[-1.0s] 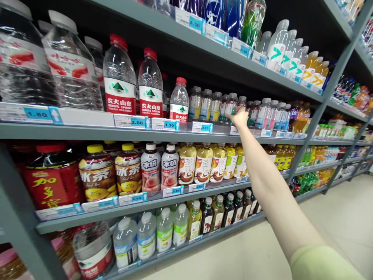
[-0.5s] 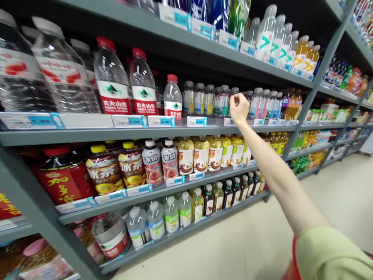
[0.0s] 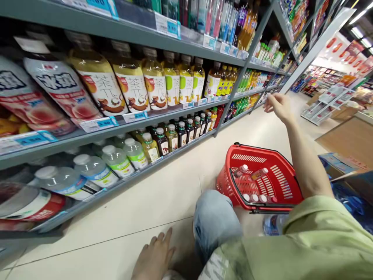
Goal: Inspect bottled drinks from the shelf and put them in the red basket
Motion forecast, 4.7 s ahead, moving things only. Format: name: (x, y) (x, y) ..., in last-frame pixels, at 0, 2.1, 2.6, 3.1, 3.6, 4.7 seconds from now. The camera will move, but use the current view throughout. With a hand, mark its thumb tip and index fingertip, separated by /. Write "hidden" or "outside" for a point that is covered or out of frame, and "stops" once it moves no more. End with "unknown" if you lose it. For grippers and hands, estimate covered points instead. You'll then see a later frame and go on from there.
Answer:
clear bottle with yellow and blue label: hidden (236, 151) (112, 230) (139, 230) (149, 234) (149, 233)
left hand: (169, 247)/(171, 229) (184, 228)/(166, 202) (144, 235)/(133, 232) (173, 239)/(146, 228) (185, 263)/(166, 228) (185, 248)/(167, 233)
right hand: (266, 94)/(264, 102) (244, 147)/(245, 139) (82, 217)/(92, 206) (108, 196)/(110, 211) (129, 183)/(111, 209) (125, 188)/(107, 217)

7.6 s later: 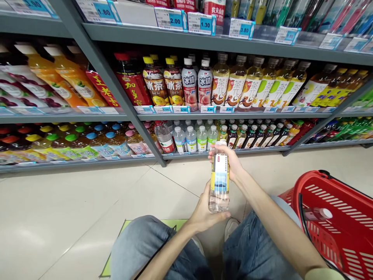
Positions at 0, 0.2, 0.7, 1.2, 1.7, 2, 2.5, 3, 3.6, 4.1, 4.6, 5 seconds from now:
left hand: (232, 214)/(221, 184) (223, 199)/(220, 188) (224, 197)/(219, 188) (229, 208)/(230, 204) (227, 202)/(221, 200) (227, 201)/(221, 199) (222, 198)/(221, 190) (227, 199)/(223, 193) (227, 198)/(224, 195) stops
right hand: (214, 147)/(212, 147) (211, 151)/(208, 151) (209, 155)/(211, 154) (202, 162)/(203, 158) (204, 161)/(208, 157) (205, 161)/(208, 157) (219, 146)/(225, 144) (219, 144)/(220, 145) stops

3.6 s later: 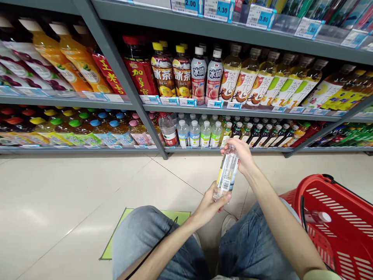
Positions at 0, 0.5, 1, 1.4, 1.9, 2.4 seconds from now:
clear bottle with yellow and blue label: (227, 173) (227, 174) (227, 173) (227, 173) (223, 170) (220, 165)
left hand: (231, 195)/(227, 191) (231, 195)/(228, 192) (231, 195)/(227, 193) (231, 195)/(228, 193) (224, 188)/(217, 174) (217, 183)/(218, 183)
right hand: (225, 140)/(227, 143) (225, 140)/(228, 143) (225, 140)/(228, 143) (225, 140)/(229, 142) (227, 141)/(227, 140) (216, 146)/(218, 144)

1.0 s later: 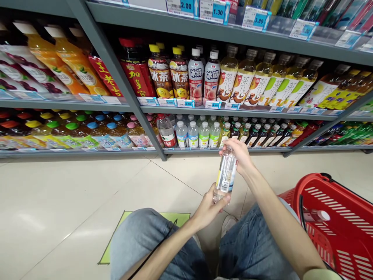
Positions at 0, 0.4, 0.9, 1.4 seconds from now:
clear bottle with yellow and blue label: (226, 174) (226, 174) (221, 170) (218, 166)
left hand: (230, 196)/(226, 194) (229, 196)/(227, 194) (223, 189)/(216, 175) (216, 184)/(217, 184)
right hand: (223, 141)/(226, 144) (223, 141)/(227, 143) (225, 142)/(225, 141) (214, 147)/(216, 145)

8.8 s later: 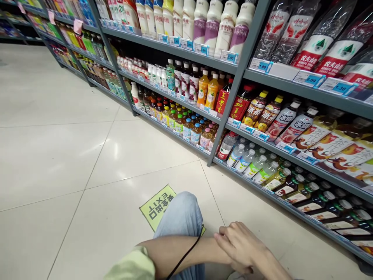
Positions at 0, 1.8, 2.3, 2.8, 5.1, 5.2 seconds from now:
right hand: (218, 235)/(222, 242) (217, 234)/(224, 243) (217, 235)/(223, 243) (237, 221)/(241, 217) unknown

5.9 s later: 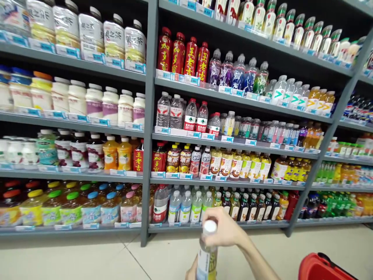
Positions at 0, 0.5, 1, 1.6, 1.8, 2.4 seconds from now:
clear bottle with yellow and blue label: (207, 255) (196, 252) (202, 252) stops
right hand: (206, 242)/(208, 230) (191, 220)/(192, 226) (199, 220)/(198, 222) (199, 223)/(199, 224) stops

